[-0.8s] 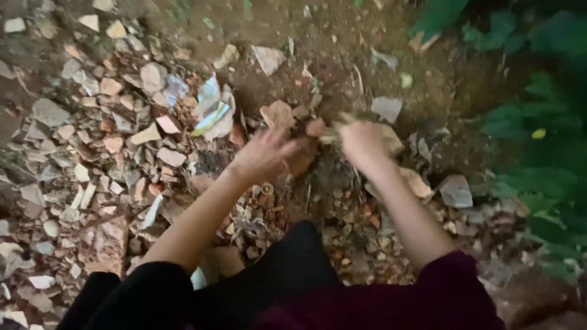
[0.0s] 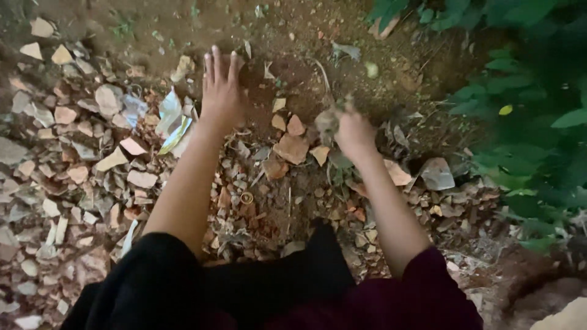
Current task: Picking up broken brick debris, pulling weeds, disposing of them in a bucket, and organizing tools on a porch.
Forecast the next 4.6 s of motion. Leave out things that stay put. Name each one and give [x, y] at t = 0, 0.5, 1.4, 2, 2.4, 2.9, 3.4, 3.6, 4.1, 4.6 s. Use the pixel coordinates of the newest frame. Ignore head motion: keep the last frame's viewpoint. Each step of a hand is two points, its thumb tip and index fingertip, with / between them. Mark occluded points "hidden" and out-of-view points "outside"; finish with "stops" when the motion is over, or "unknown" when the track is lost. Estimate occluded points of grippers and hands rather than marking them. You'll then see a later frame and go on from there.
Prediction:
bunch of green weeds and dry leaves: [331, 126] [250, 187] [269, 193] [273, 146] [240, 177] [286, 142] [413, 211] [392, 197] [301, 154] [172, 197]
left hand: [244, 91]/[232, 52] [216, 136]/[215, 118] [210, 186]/[186, 155] [177, 180]/[139, 144] [164, 217]/[177, 202] [171, 165]/[127, 129] [288, 173]/[310, 138] [289, 170]/[310, 136] [133, 178]/[143, 132] [142, 243]/[126, 217]
right hand: [346, 132]/[335, 110] [264, 199]/[251, 189] [262, 197]/[258, 194] [262, 148]/[259, 147] [244, 176]/[231, 170] [280, 141]/[277, 127] [400, 182]/[418, 171] [394, 175]/[403, 184] [290, 156]/[298, 136] [190, 201]/[157, 196]

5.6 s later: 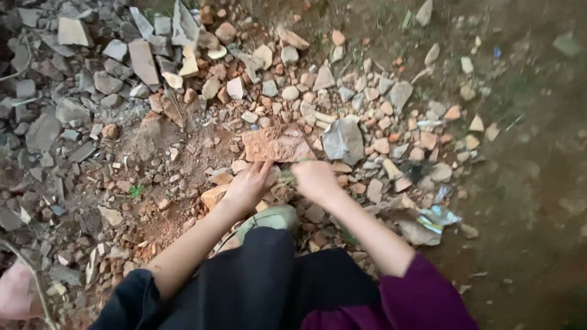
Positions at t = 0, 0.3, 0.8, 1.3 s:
bunch of green weeds and dry leaves: [290, 174] [407, 187] hidden hidden
left hand: [265, 187]/[269, 160] [278, 157]/[269, 124] unknown
right hand: [303, 177]/[302, 178] [411, 127]/[414, 131] unknown

